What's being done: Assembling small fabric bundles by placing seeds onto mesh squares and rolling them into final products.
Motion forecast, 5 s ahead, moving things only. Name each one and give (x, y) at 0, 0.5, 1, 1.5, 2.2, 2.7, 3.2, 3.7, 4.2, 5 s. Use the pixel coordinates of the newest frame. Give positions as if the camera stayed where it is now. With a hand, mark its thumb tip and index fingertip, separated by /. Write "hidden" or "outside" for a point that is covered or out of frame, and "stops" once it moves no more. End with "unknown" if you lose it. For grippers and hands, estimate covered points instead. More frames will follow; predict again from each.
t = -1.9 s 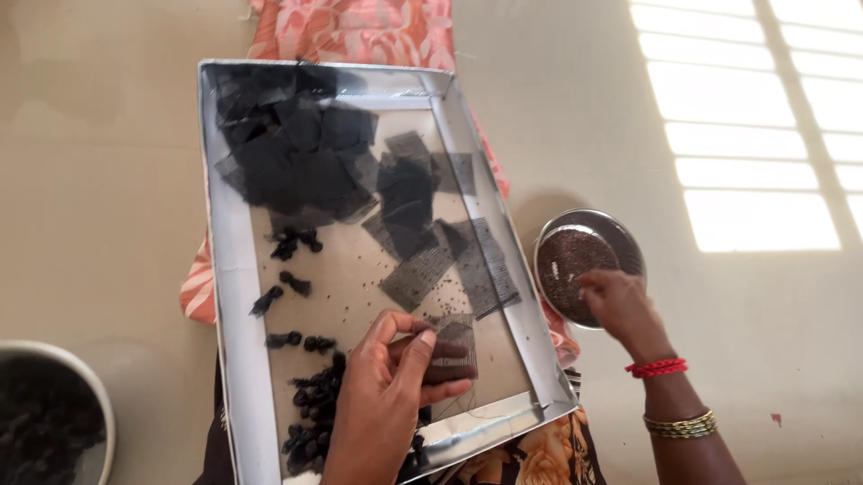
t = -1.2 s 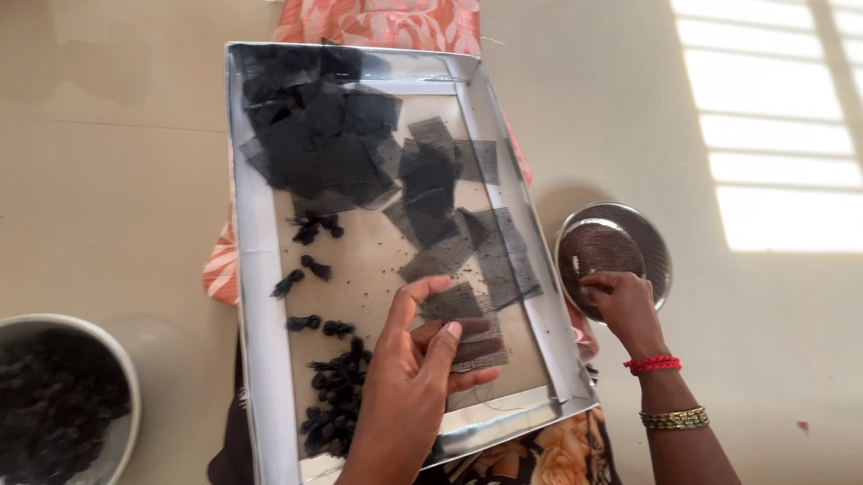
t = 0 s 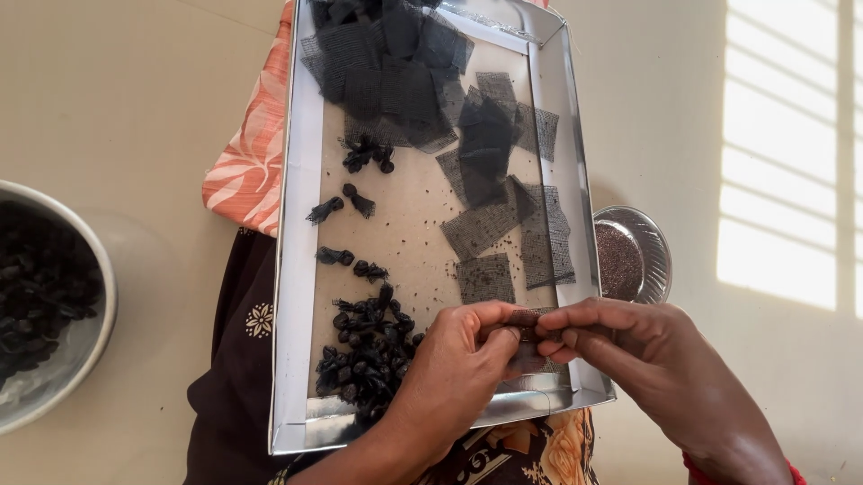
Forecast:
black mesh square: (530, 342) (531, 345) (531, 346) (535, 347) (548, 336) (537, 331) (543, 321) (546, 319) (554, 332) (582, 340)
left hand: (522, 329)/(548, 329) (521, 330)/(550, 333) (521, 329)/(549, 332) (521, 331)/(546, 330) (529, 323)/(555, 322) (525, 325)/(550, 327) (522, 322)/(541, 328) (541, 340)/(538, 316) (540, 342)/(547, 328) (563, 350)/(559, 321)
right hand: (569, 331)/(545, 326) (572, 347)/(556, 333) (572, 354)/(560, 336) (647, 302)/(626, 297) (587, 388)/(577, 341) (563, 342)/(553, 328) (570, 334)/(569, 325) (572, 329)/(574, 319) (564, 346)/(558, 330) (588, 341)/(584, 314)

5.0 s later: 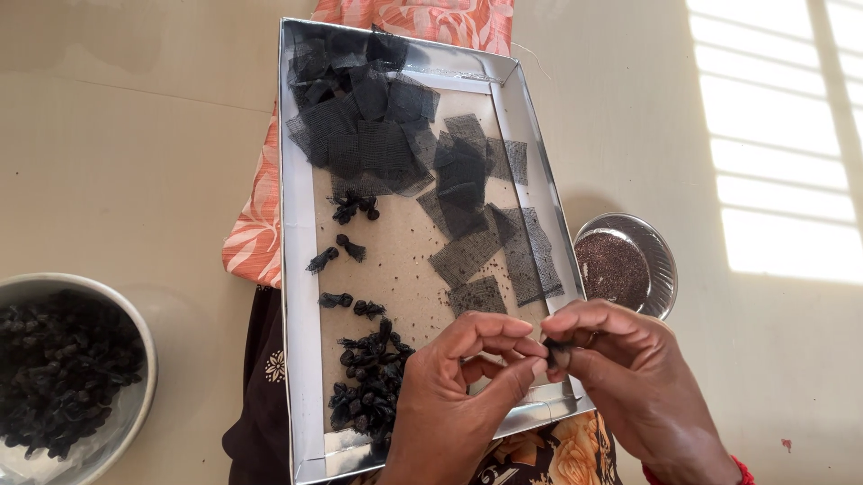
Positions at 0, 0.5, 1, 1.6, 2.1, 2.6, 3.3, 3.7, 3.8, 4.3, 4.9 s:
black mesh square: (554, 353) (532, 360) (530, 366) (527, 380) (562, 399) (550, 384) (555, 378) (544, 384) (526, 371) (382, 258) (343, 278)
left hand: (533, 365)/(528, 337) (521, 361)/(525, 351) (521, 375)/(521, 367) (519, 386)/(521, 375) (559, 443)/(558, 421) (538, 400)/(538, 394) (531, 385)/(542, 371) (528, 410)/(534, 396) (509, 392)/(517, 374) (525, 408)/(524, 400) (481, 370)/(491, 361)
right hand: (564, 353)/(555, 328) (552, 367)/(536, 352) (546, 376)/(540, 366) (536, 395)/(532, 375) (572, 387)/(568, 383) (565, 397)/(559, 381) (570, 387)/(570, 371) (561, 382)/(555, 371) (538, 364)/(539, 362) (387, 270)/(379, 254) (490, 337)/(489, 320)

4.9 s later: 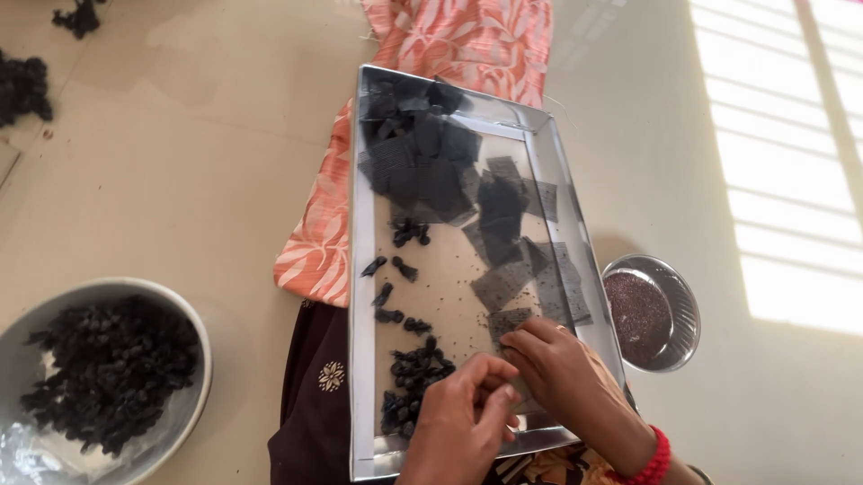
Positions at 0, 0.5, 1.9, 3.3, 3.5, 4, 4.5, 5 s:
black mesh square: (510, 326) (549, 335) (545, 361) (545, 376) (544, 376) (544, 378) (551, 378) (556, 370)
left hand: (504, 390)/(513, 382) (508, 345)/(515, 335) (515, 354)/(531, 352) (534, 368)/(556, 366) stops
right hand: (511, 359)/(509, 342) (530, 393)/(525, 368) (631, 322)/(624, 319) (575, 375)/(558, 366) (585, 384)/(568, 375) (586, 391)/(568, 374) (660, 326)/(642, 316) (647, 340)/(637, 320)

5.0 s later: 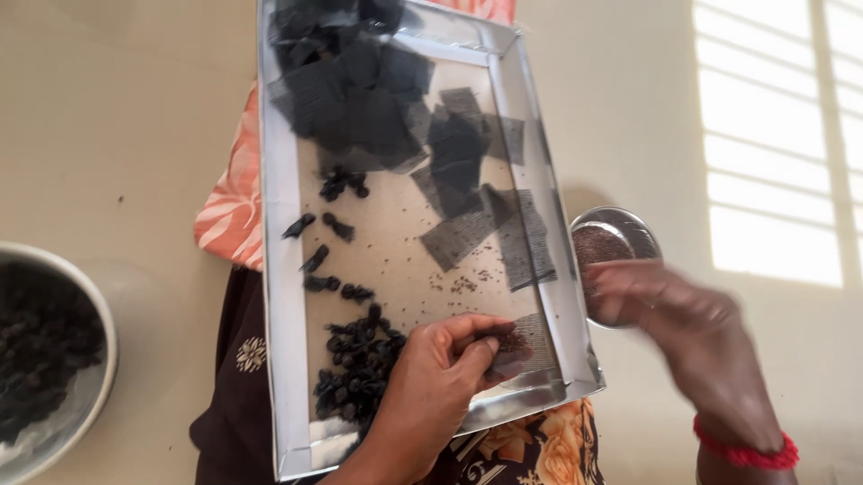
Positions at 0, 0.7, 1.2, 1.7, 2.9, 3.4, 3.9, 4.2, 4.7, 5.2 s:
black mesh square: (518, 345) (509, 342) (523, 326) (513, 333) (530, 349) (535, 351) (530, 353) (528, 359) (538, 364) (561, 376)
left hand: (496, 338)/(517, 334) (496, 339)/(519, 333) (509, 331)/(516, 326) (518, 353)/(516, 325) (516, 349)/(523, 344) (525, 351)/(514, 340) (520, 354)/(528, 345) (519, 360)/(518, 355) (524, 369)/(526, 364) (544, 383)/(545, 375)
right hand: (618, 307)/(609, 285) (533, 342)/(520, 333) (546, 330)/(541, 308) (546, 332)/(537, 316) (537, 352)/(521, 322) (543, 364)/(528, 340) (547, 353)/(535, 343) (541, 363)/(530, 348) (563, 381)/(547, 361) (577, 382)/(571, 369)

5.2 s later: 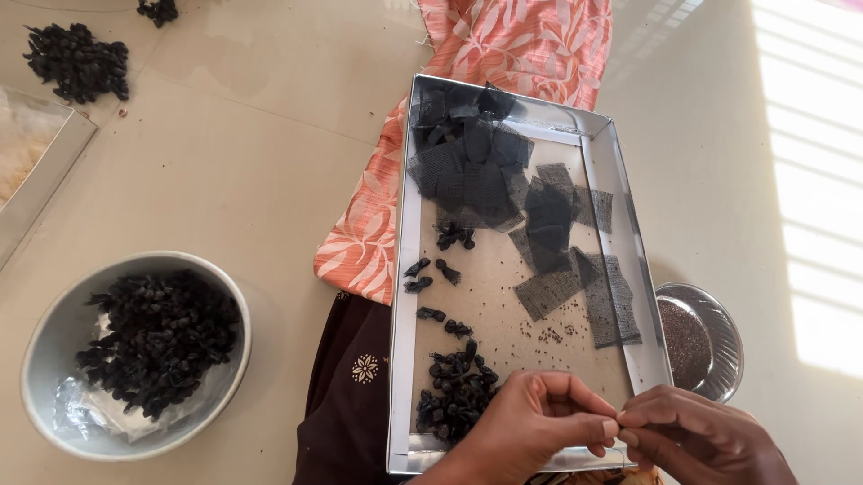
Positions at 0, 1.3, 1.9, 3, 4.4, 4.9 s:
black mesh square: (620, 426) (621, 423) (627, 428) hidden (429, 300) (429, 300)
black mesh square: hidden hidden hidden hidden (575, 293) (561, 366)
left hand: (608, 426)/(607, 420) (610, 434)/(614, 428) (618, 443)/(612, 447) (608, 455)/(597, 439) (574, 393)/(584, 399) (542, 373)/(561, 369)
right hand: (634, 438)/(628, 424) (648, 422)/(641, 409) (646, 425)/(641, 411) (540, 326)/(536, 313) (573, 302)/(565, 289) (582, 402)/(578, 369)

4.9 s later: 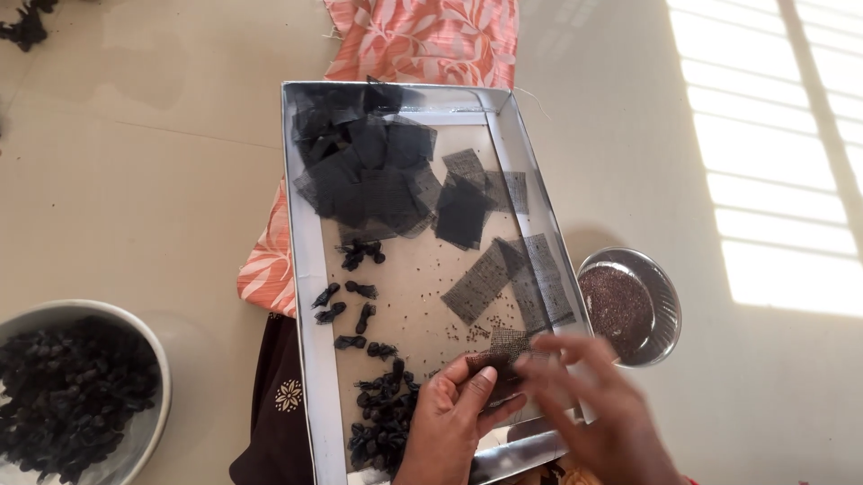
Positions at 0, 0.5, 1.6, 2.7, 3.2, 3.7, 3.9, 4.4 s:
black mesh square: (507, 358) (504, 368) (507, 381) (512, 386) stops
left hand: (488, 370)/(508, 360) (485, 367)/(502, 361) (490, 380)/(508, 370) (497, 380)/(522, 379) (497, 381)/(522, 380) (499, 386)/(524, 387) (498, 387)/(521, 383) (496, 386)/(518, 382)
right hand: (527, 396)/(518, 364) (568, 310)/(562, 289) (599, 324)/(593, 316) (531, 395)/(514, 375) (538, 406)/(520, 380) (561, 390)/(546, 361) (617, 314)/(614, 301) (587, 329)/(593, 328)

